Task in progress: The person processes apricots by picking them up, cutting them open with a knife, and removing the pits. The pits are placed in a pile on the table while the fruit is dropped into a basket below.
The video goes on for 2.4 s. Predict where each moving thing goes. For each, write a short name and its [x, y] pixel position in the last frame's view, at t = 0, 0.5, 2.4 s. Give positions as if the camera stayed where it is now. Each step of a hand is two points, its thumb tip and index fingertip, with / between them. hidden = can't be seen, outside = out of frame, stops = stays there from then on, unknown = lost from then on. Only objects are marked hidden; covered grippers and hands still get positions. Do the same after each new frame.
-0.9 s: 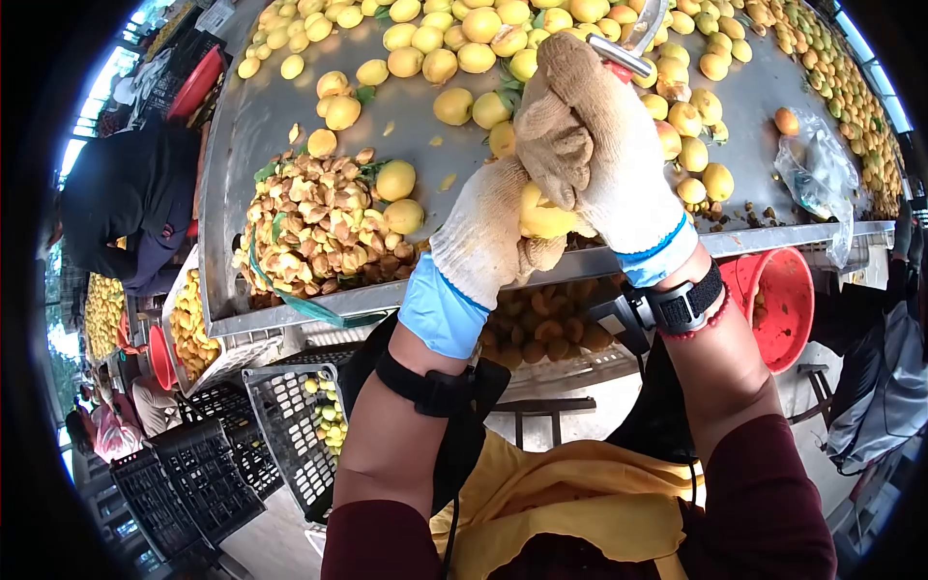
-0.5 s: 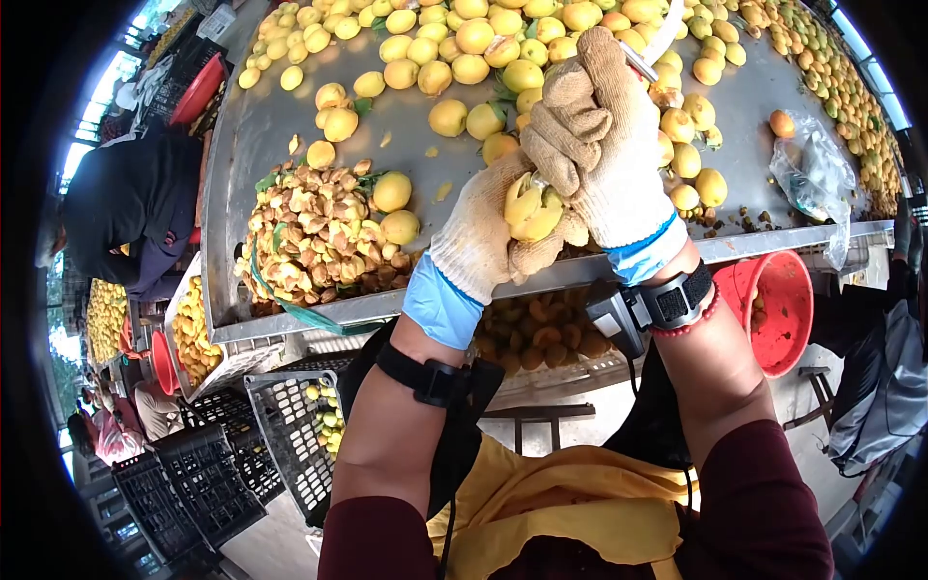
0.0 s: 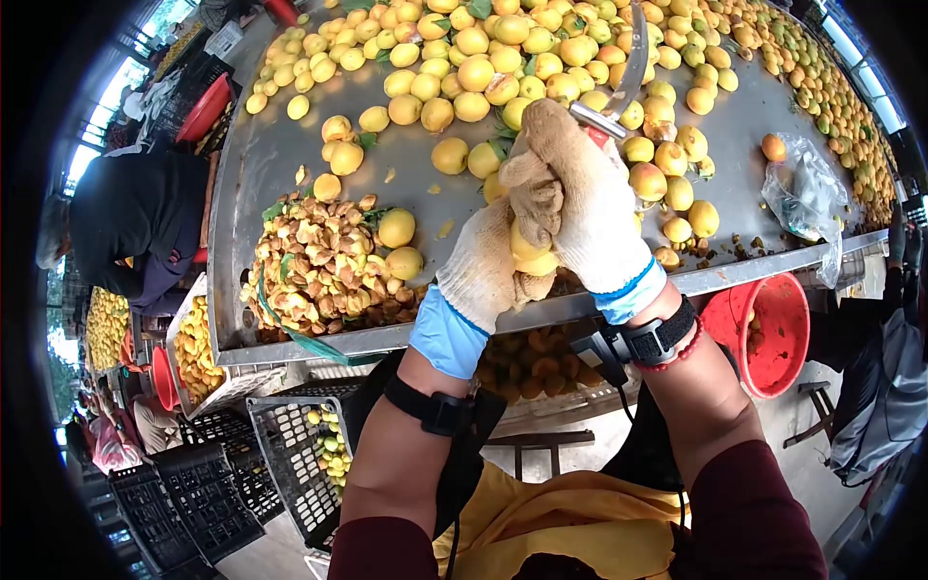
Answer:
curved knife with red handle: [615, 110] [635, 110] [554, 175]
cut yellow apricot: [534, 249] [536, 238] [504, 240]
left hand: [551, 239]/[555, 199] [514, 188]/[548, 190] [494, 213]/[508, 178]
right hand: [545, 114]/[523, 144] [608, 91]/[581, 139] [512, 210]/[508, 195]

